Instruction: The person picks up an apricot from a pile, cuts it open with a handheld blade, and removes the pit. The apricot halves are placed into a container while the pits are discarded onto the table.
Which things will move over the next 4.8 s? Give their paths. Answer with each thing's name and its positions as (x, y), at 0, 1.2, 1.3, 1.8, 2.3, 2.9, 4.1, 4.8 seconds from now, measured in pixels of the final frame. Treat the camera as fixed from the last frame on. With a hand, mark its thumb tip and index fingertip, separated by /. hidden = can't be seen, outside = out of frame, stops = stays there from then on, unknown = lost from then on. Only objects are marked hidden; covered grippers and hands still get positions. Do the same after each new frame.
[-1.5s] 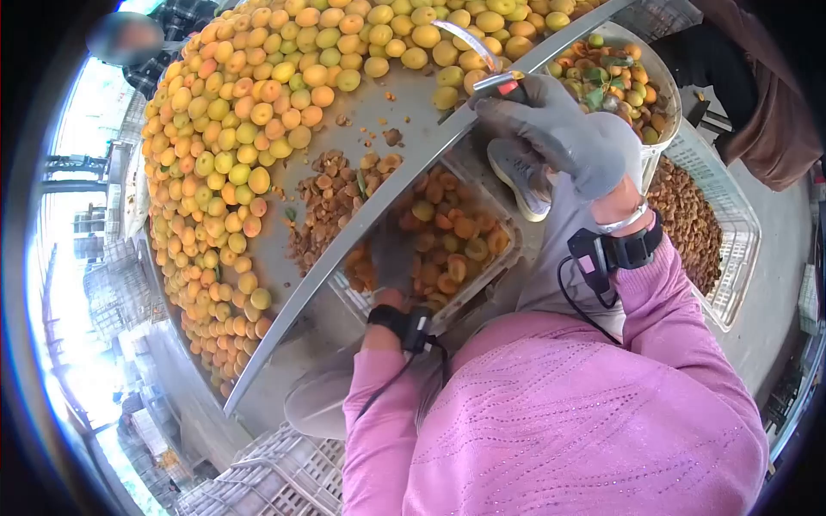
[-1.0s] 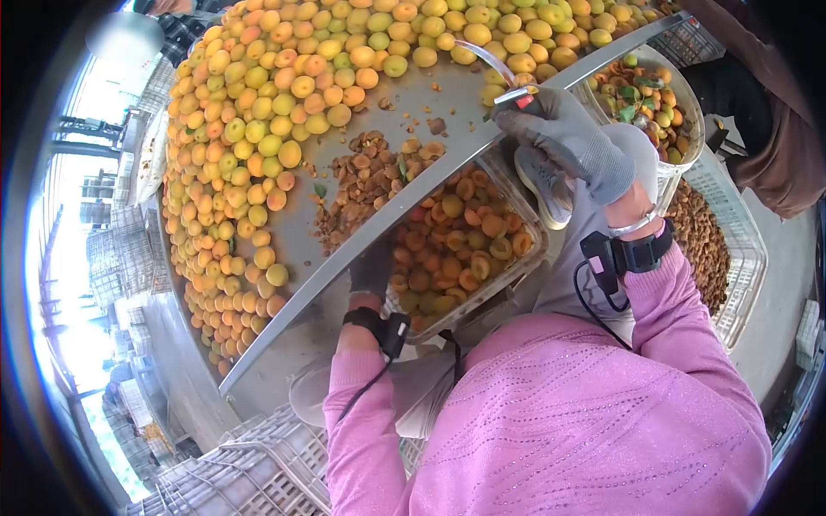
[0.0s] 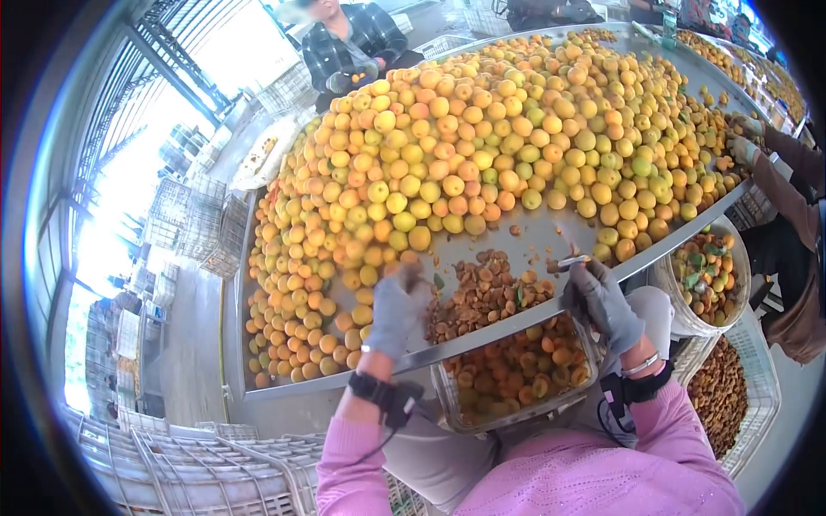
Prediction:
curved pitting knife: (572, 258) (519, 274) (494, 272) (476, 262) (494, 267) (472, 288) (483, 300) (484, 289)
yellow apricot: hidden (454, 268) (460, 273) (462, 274) (464, 280) (450, 280) (447, 285) (441, 275)
left hand: (426, 280)/(420, 270) (479, 283)/(460, 250) (483, 288)/(469, 257) (483, 281)/(468, 261) (462, 290)/(452, 271) (459, 302)/(461, 271) (457, 295)/(455, 273) (444, 291)/(443, 258)
right hand: (577, 265)/(563, 269) (521, 295)/(514, 299) (497, 287)/(488, 290) (474, 277)/(482, 272) (488, 269)/(501, 260) (477, 303)/(482, 293) (478, 310)/(484, 307) (476, 308)/(470, 306)

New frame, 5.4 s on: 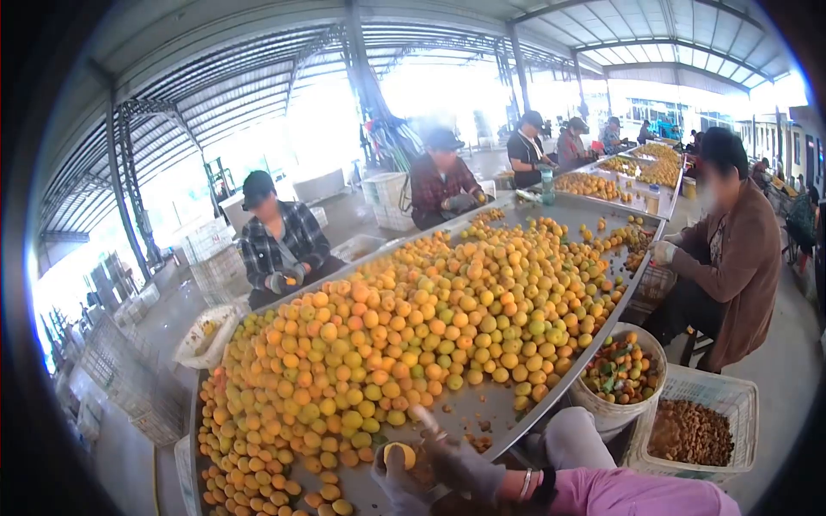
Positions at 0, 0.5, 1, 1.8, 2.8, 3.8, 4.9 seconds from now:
curved pitting knife: (431, 427) (428, 421) (423, 441) (462, 436) (407, 418) (415, 397) (409, 393)
yellow apricot: (400, 455) (420, 448) (428, 470) (458, 462) (424, 472) hidden (457, 504)
left hand: (395, 450)/(402, 443) (424, 453)/(423, 445) (415, 457)/(436, 461) (462, 463)/(458, 457) (414, 453)/(418, 450) (405, 443)/(421, 445) (469, 470)/(472, 460)
right hand: (430, 443)/(422, 454) (421, 436)/(428, 440) (418, 457)/(423, 453) (456, 446)/(453, 445) (392, 433)/(396, 445) (401, 406)/(403, 418) (407, 405)/(411, 393)

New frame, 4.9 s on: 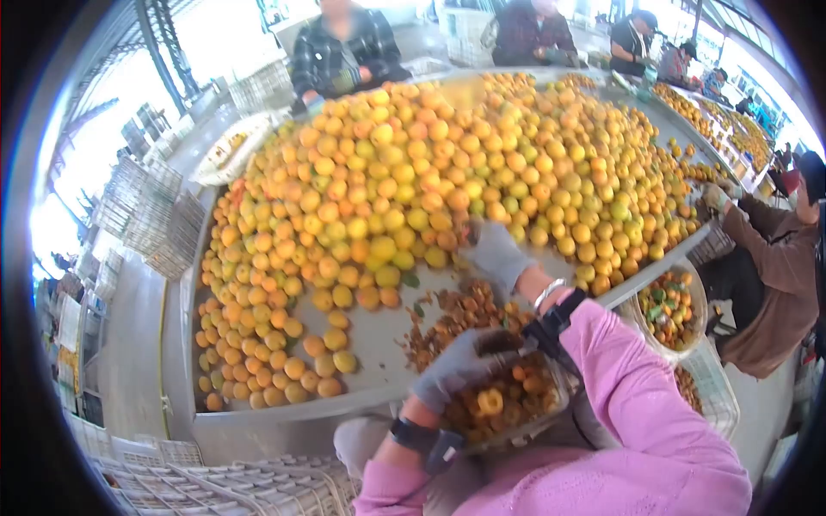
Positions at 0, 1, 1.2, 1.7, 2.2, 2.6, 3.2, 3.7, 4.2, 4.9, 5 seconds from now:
curved pitting knife: (465, 232) (450, 253) (455, 282) (460, 307) (460, 304) (456, 315) (457, 321) (476, 339) (475, 350) (485, 341) (486, 340)
orange apricot: hidden (436, 276) (434, 303) (440, 314) (428, 309) (430, 308) (433, 313) (445, 328) (440, 336) (451, 330) (451, 324)
left hand: (522, 361)/(522, 346) (418, 290)/(417, 278) (416, 301)/(433, 284) (428, 315)/(446, 300) (432, 304)/(431, 299) (410, 307)/(440, 303) (412, 310)/(442, 309) (467, 340)/(458, 313) (457, 356)/(450, 327) (451, 341)/(450, 311) (456, 341)/(458, 306)
right hand: (459, 246)/(466, 232) (437, 286)/(449, 274) (444, 312)/(447, 297) (461, 323)/(458, 315) (460, 312)/(470, 305) (457, 332)/(458, 319) (459, 338)/(457, 314) (471, 357)/(471, 345) (467, 367)/(463, 355) (474, 360)/(472, 370) (476, 351)/(484, 371)

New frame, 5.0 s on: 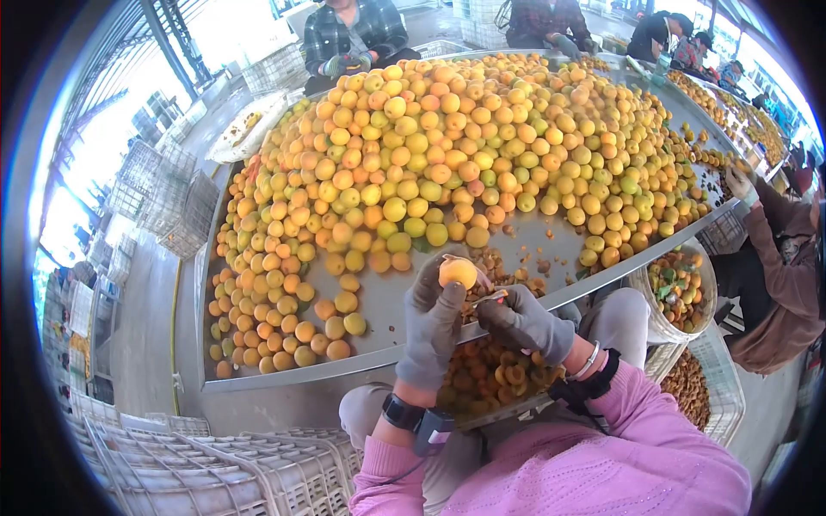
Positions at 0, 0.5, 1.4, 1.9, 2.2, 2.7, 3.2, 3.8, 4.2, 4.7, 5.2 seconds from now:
curved pitting knife: (493, 293) (503, 260) (518, 226) (539, 263) (534, 274) (529, 247) (516, 210) (477, 208) (463, 208) (432, 225) (546, 196)
orange apricot: (458, 273) (459, 280) (497, 280) (532, 304) (527, 313) (512, 304) (497, 309) hidden hidden hidden hidden
left hand: (462, 287)/(466, 258) (472, 283)/(467, 268) (457, 273)/(488, 285) (534, 323)/(524, 316) (526, 328)/(515, 312) (525, 305)/(519, 286) (490, 287)/(498, 288) (459, 271)/(475, 282) (456, 268)/(472, 275) (501, 287)/(478, 268) (442, 272)/(433, 258)
right hand: (482, 302)/(490, 326) (489, 282)/(485, 293) (494, 255)/(491, 261) (525, 275)/(527, 290) (522, 285)/(515, 292) (514, 262)/(507, 264) (492, 223)/(492, 232) (456, 217)/(454, 226) (452, 212)/(450, 219) (413, 252)/(421, 264) (531, 210)/(529, 217)

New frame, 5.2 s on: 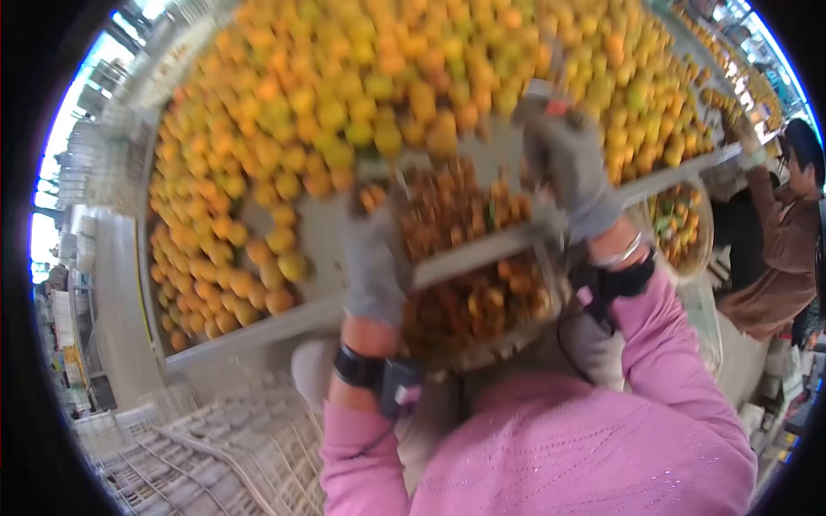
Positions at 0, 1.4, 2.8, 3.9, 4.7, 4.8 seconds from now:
curved pitting knife: (547, 90) (433, 128) (407, 104) (746, 257) (718, 249) (716, 246)
left hand: (394, 193)/(379, 174) (428, 210)/(435, 206) (426, 218)/(407, 195) (730, 224)/(728, 203) (738, 231)/(726, 226) (739, 225)/(730, 225)
right hand: (523, 109)/(520, 119) (442, 151)/(436, 124) (421, 117)/(418, 98) (746, 271)/(737, 263) (715, 261)/(718, 258) (713, 258)/(717, 257)

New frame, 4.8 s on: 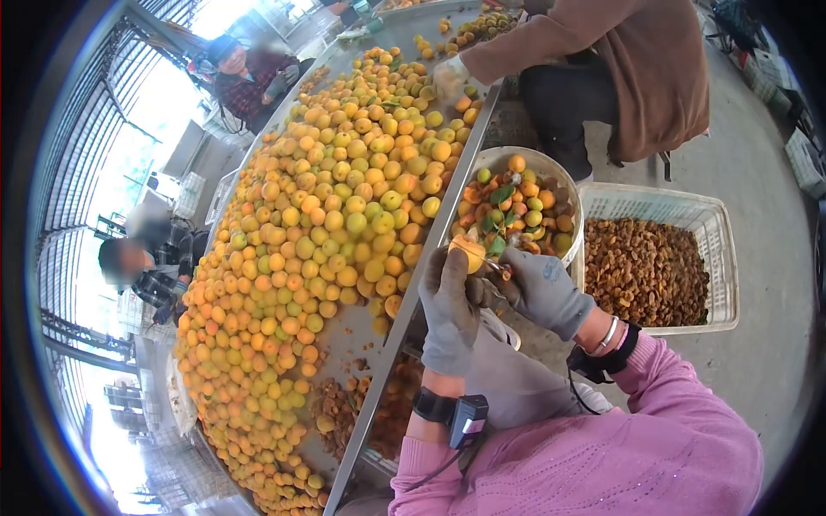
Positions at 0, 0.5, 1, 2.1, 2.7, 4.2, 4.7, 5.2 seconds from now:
curved pitting knife: (493, 266) (502, 242) (513, 243) (518, 241) (524, 228) (315, 447) (311, 452) (358, 441)
blemished yellow-orange apricot: (466, 254) (479, 232) (488, 227) (488, 225) (480, 231) (310, 460) (292, 464) (341, 450)
left hand: (459, 250)/(467, 248) (492, 237)/(471, 220) (478, 240)/(475, 218) (469, 218)/(491, 225) (467, 238)/(477, 224) (307, 469)/(306, 449) (289, 468)/(288, 452) (350, 456)/(336, 438)
right hand: (500, 281)/(507, 269) (510, 261)/(511, 250) (516, 257)/(518, 251) (528, 257)/(530, 243) (524, 247)/(526, 241) (315, 461)/(325, 452) (308, 459)/(318, 444) (367, 452)/(366, 439)

